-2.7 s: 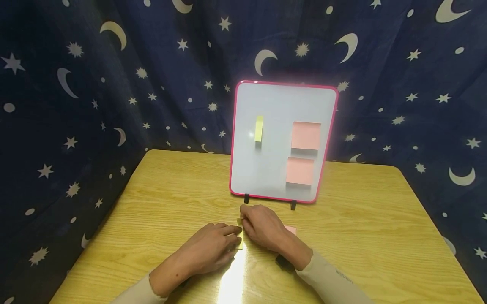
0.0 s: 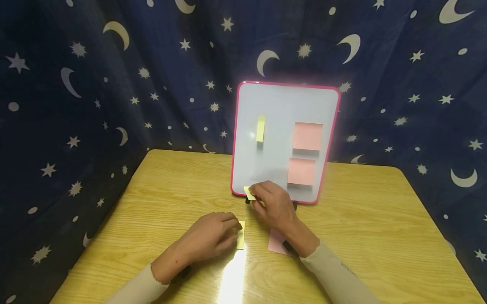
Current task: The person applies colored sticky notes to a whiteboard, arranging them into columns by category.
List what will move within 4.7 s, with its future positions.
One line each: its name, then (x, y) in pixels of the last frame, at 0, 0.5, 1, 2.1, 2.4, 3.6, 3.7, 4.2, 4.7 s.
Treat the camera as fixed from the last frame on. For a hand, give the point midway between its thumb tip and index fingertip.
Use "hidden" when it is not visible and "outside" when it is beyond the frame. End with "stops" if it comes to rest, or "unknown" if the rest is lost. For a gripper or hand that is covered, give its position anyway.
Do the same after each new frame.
narrow yellow sticky note: (250, 193) (250, 188) (253, 182) (256, 168) stops
left hand: (240, 235) (233, 212) (230, 193) (233, 177) stops
right hand: (255, 197) (256, 189) (259, 183) (261, 169) (261, 167) (261, 167) (261, 168) (258, 172) (258, 175)

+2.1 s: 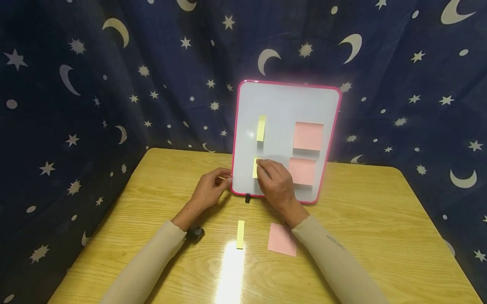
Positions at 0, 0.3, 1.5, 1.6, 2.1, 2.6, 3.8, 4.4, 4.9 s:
left hand: (233, 176) (233, 177) (234, 178) (234, 178) (233, 178) (232, 176) (247, 170) (255, 165) (256, 164)

